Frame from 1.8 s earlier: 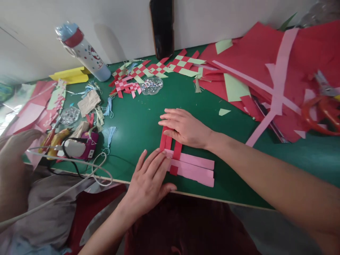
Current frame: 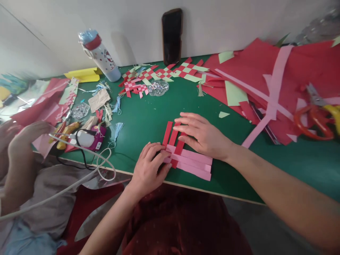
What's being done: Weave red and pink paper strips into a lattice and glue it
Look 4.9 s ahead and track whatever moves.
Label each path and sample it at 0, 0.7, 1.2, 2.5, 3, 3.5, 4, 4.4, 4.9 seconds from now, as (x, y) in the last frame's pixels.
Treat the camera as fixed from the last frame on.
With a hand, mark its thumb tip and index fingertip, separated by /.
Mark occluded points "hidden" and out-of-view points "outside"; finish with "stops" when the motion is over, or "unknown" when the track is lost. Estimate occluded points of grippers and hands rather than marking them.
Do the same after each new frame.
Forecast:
red and pink woven paper strips: (178, 154) (176, 153) (178, 156) (176, 158) (177, 161) stops
left hand: (167, 162)/(170, 156) (179, 192)/(175, 165) (176, 191)/(173, 166) (176, 190)/(175, 168) (172, 187)/(177, 174) (172, 174)/(175, 171) (171, 173)/(175, 169) (172, 173)/(175, 167) (171, 170)/(176, 166)
right hand: (180, 137)/(173, 130) (190, 187)/(183, 173) (214, 185)/(207, 181) (193, 190)/(195, 178) (198, 191)/(191, 185) (202, 191)/(195, 189) stops

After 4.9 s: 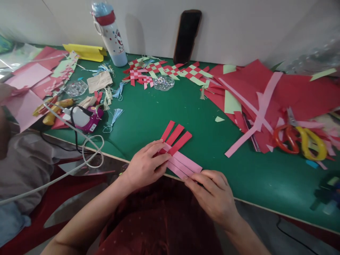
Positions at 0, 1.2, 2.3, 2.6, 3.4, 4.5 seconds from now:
left hand: (165, 161)/(171, 158) (168, 161)/(171, 156) (168, 161)/(171, 155) (168, 162)/(172, 155) (172, 158)/(179, 149) (167, 162)/(170, 146)
right hand: (191, 181)/(185, 181) (194, 178)/(195, 179) (197, 175)/(195, 166) (200, 175)/(199, 168) (194, 167)/(189, 161) (174, 166)/(178, 154)

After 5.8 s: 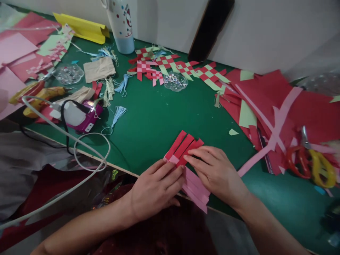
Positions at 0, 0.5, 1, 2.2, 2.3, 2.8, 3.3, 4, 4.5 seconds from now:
left hand: (181, 205)/(184, 176) (165, 195)/(171, 177) (165, 200)/(170, 178) (179, 197)/(178, 161) (179, 198)/(179, 161) (178, 198)/(179, 162) (178, 197)/(178, 161) (178, 196)/(180, 160) (165, 202)/(171, 172)
right hand: (193, 163)/(184, 157) (191, 180)/(181, 175) (184, 182)/(178, 178) (183, 149)/(178, 149) (184, 149)/(178, 149) (180, 155)/(173, 146) (190, 138)/(172, 135) (184, 153)/(172, 144) (186, 152)/(172, 143)

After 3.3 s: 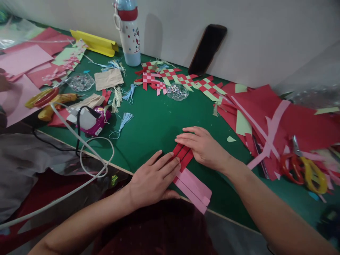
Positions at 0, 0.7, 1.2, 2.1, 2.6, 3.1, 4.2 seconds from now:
left hand: (182, 199)/(181, 165) (181, 198)/(182, 164) (169, 205)/(174, 176) (166, 199)/(174, 177) (161, 192)/(166, 174) (179, 205)/(183, 172) (172, 193)/(185, 168)
right hand: (191, 143)/(175, 141) (186, 157)/(174, 149) (187, 157)/(175, 148) (181, 208)/(182, 185) (187, 206)/(186, 186) (194, 201)/(197, 179) (188, 206)/(196, 182)

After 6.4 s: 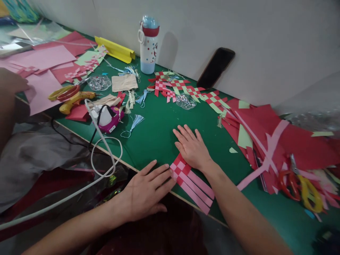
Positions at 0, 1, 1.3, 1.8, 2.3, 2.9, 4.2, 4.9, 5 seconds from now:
left hand: (168, 210)/(177, 180) (196, 223)/(196, 179) (176, 217)/(178, 180) (165, 207)/(170, 180) (174, 188)/(175, 167) (175, 186)/(175, 165) (187, 181)/(185, 165) (181, 200)/(186, 186) (179, 200)/(186, 186)

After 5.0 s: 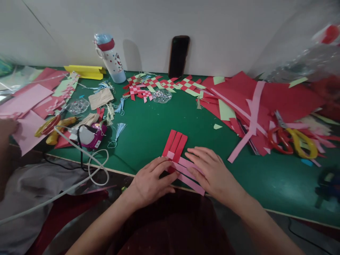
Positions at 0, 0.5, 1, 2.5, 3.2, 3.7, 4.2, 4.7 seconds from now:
left hand: (174, 189)/(178, 174) (174, 188)/(176, 171) (174, 188)/(173, 175) (179, 193)/(183, 179) (183, 198)/(186, 184) (169, 185)/(170, 170) stops
right hand: (190, 166)/(184, 155) (196, 187)/(190, 175) (198, 191)/(190, 184) (208, 177)/(201, 168) (194, 164)/(187, 156) (175, 151)/(170, 153) (175, 148)/(168, 145) (168, 137)/(174, 140)

